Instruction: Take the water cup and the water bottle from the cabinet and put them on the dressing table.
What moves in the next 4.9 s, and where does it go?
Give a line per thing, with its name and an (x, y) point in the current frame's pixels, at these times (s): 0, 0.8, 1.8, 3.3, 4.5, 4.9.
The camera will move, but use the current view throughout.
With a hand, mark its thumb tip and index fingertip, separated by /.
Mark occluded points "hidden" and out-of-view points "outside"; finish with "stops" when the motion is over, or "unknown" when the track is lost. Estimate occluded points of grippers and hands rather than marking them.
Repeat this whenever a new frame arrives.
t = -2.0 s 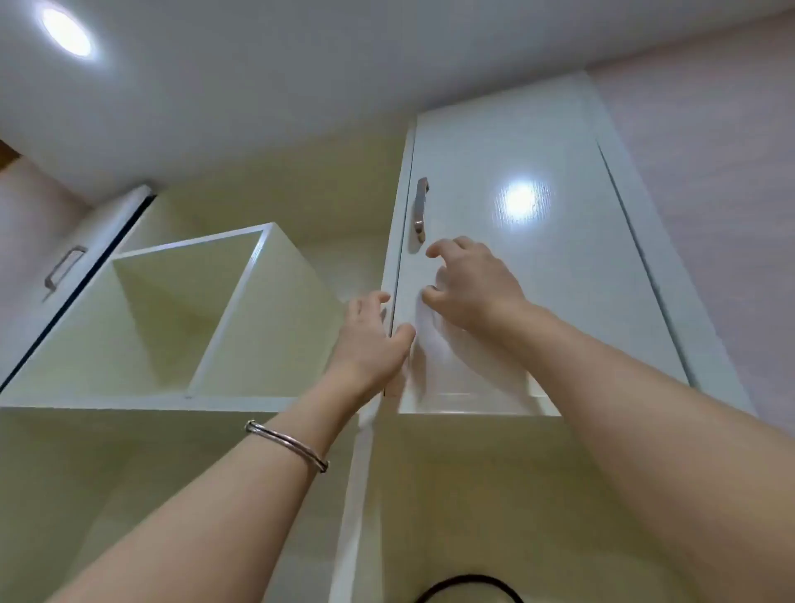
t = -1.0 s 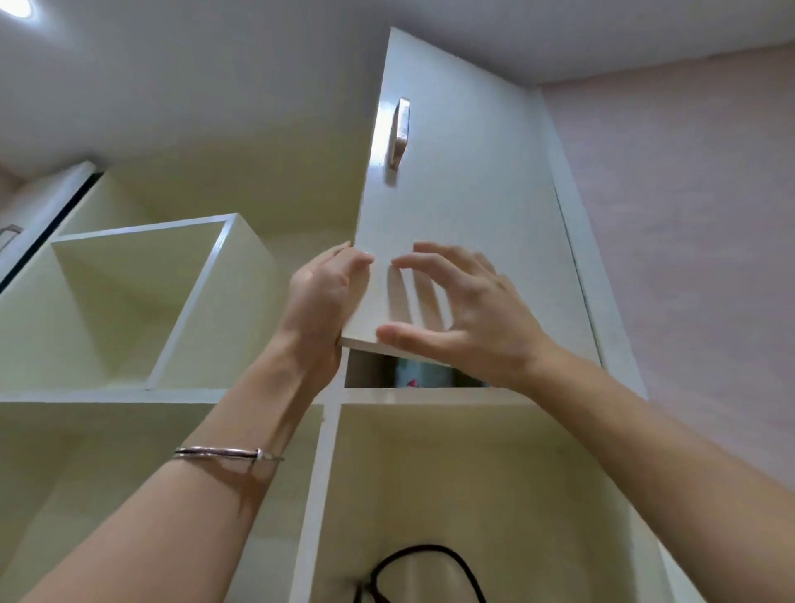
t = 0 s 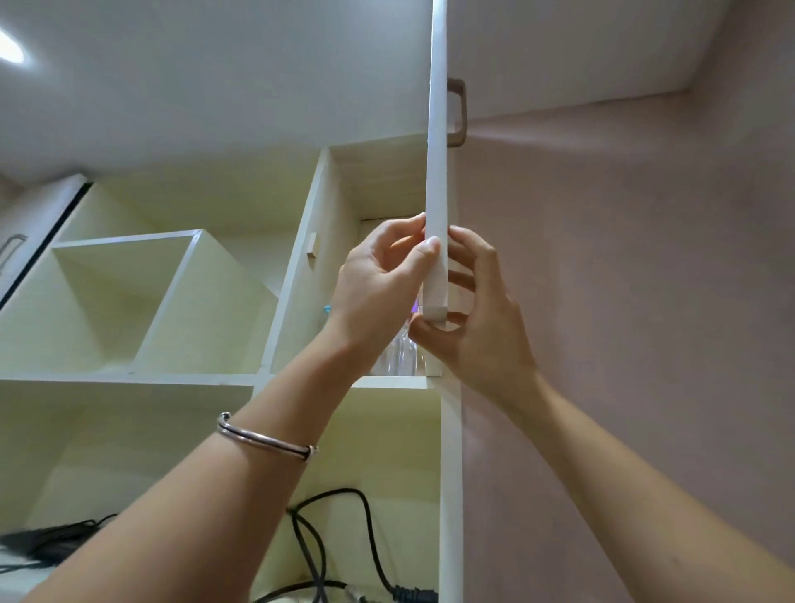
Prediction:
white cabinet door with metal handle: (437, 162) (414, 255) (414, 255) hidden hidden hidden
blue cartoon water cup: (328, 311) (328, 311) (346, 332) outside hidden hidden
clear plastic water bottle: (401, 348) (401, 348) (394, 322) outside hidden hidden
left hand: (434, 235)/(437, 212) (297, 346)/(305, 348) (363, 346)/(332, 318) outside unknown
right hand: (403, 318)/(441, 225) (381, 351)/(414, 322) (377, 339)/(411, 293) outside unknown

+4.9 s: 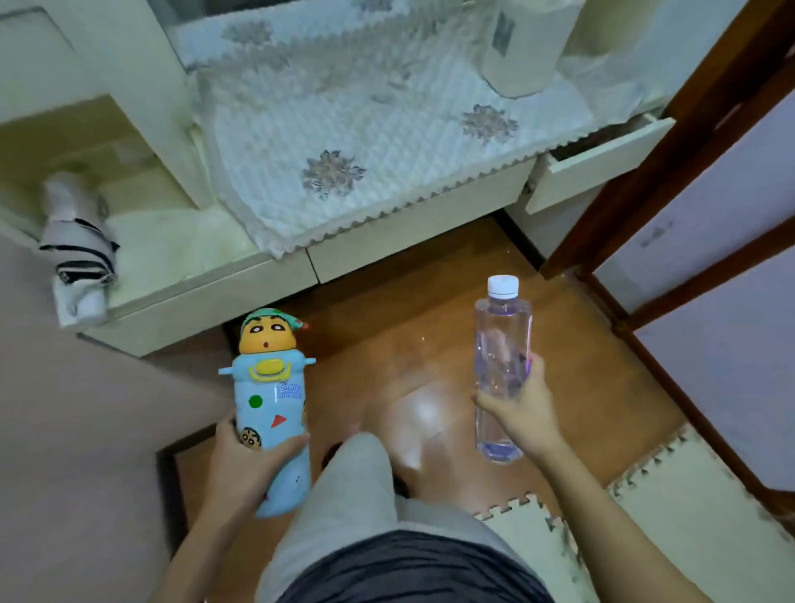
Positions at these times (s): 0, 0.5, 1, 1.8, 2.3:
blue cartoon water cup: (272, 413) (310, 235) (313, 146) (257, 103) (262, 114)
clear plastic water bottle: (502, 373) (507, 267) (478, 90) (321, 75) (329, 96)
left hand: (314, 442)/(271, 420) (337, 265)/(303, 240) (353, 162)/(305, 154) (293, 126)/(246, 100) (299, 137)/(258, 118)
right hand: (477, 397)/(508, 353) (481, 284)/(511, 259) (457, 109)/(473, 79) (302, 104)/(318, 67) (323, 133)/(321, 96)

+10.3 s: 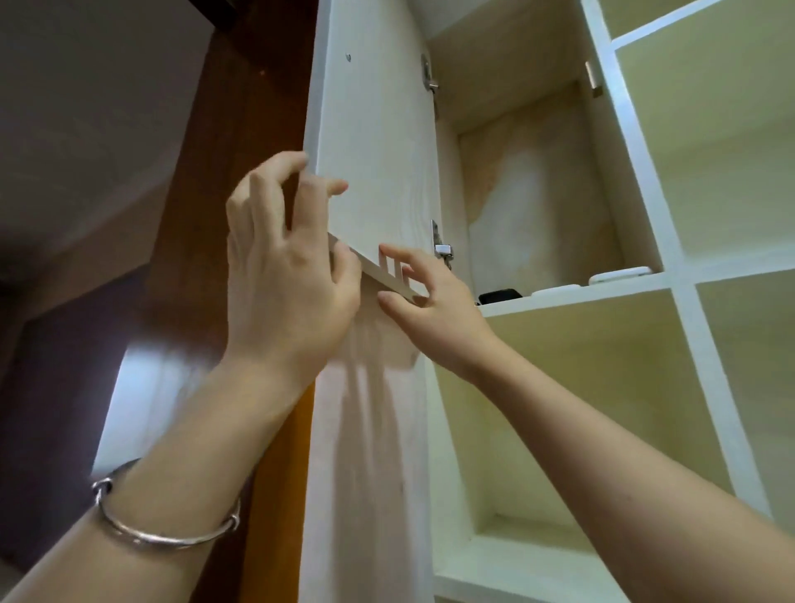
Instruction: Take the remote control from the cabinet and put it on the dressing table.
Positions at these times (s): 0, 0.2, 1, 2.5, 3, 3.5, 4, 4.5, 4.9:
white cabinet door with metal handle: (375, 137) (381, 159) (381, 159) (381, 159) (381, 159) hidden hidden hidden hidden
black remote with colored buttons: hidden hidden (462, 306) (486, 272) (503, 292) hidden hidden hidden hidden
rounded black remote with gray buttons: (499, 296) (499, 296) (499, 296) (573, 228) (657, 261) hidden hidden hidden hidden
left hand: (336, 239)/(336, 183) (440, 258)/(448, 242) (452, 258)/(460, 255) (512, 254)/(486, 279) (525, 300)/(521, 299) unknown
right hand: (382, 289)/(373, 243) (429, 304)/(407, 304) (482, 278)/(493, 279) (550, 221)/(553, 206) (644, 257)/(648, 209) unknown

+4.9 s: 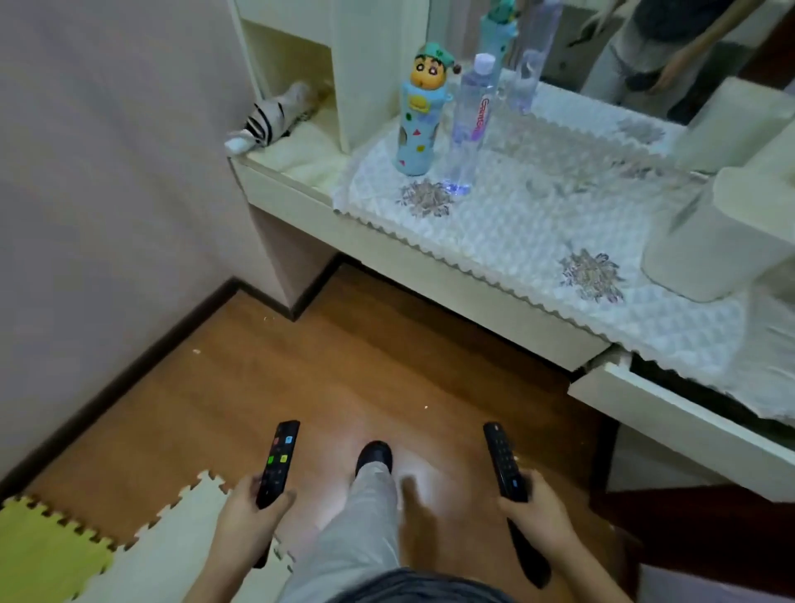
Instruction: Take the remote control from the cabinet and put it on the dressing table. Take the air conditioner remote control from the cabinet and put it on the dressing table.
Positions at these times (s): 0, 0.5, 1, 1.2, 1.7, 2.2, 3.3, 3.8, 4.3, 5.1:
black remote with colored buttons: (271, 487) (345, 261) (472, 205) (487, 200) (486, 202) (481, 206) hidden hidden hidden hidden
rounded black remote with gray buttons: (515, 500) (511, 316) (537, 230) (532, 219) (522, 217) (511, 209) hidden hidden hidden hidden
left hand: (300, 490)/(282, 488) (362, 267)/(352, 253) (476, 218)/(475, 205) (494, 213)/(488, 190) (483, 228)/(488, 213) (465, 238)/(474, 219) (522, 503)/(515, 503) unknown
right hand: (495, 502)/(507, 480) (485, 304)/(510, 305) (517, 225)/(537, 222) (511, 210)/(533, 216) (505, 209)/(535, 210) (497, 201)/(526, 204) outside outside outside unknown

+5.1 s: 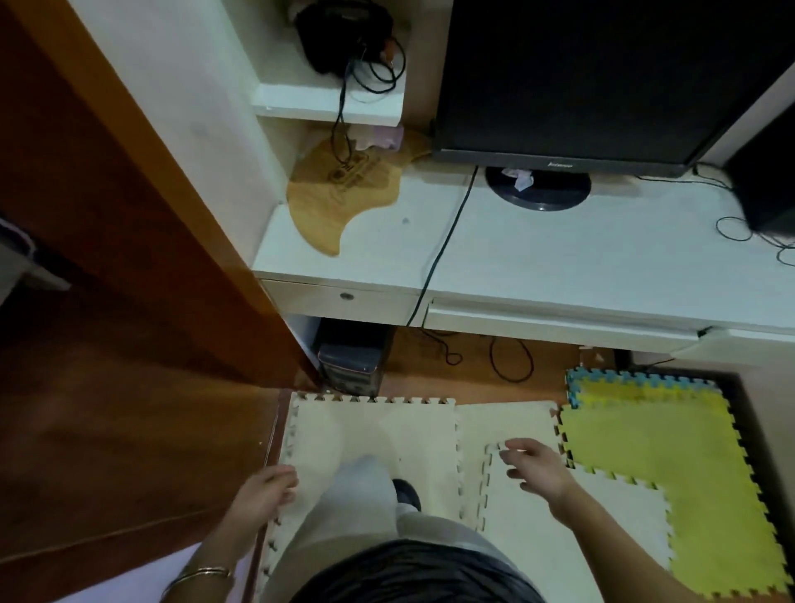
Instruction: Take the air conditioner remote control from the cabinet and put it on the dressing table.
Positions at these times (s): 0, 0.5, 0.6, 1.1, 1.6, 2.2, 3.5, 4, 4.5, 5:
white air conditioner remote with red face: hidden hidden hidden hidden hidden hidden hidden hidden (734, 436) outside
left hand: (292, 477)/(297, 476) (297, 360)/(304, 365) (312, 319)/(318, 319) outside unknown
right hand: (502, 454)/(503, 449) (466, 374)/(469, 374) (462, 331)/(464, 328) outside unknown

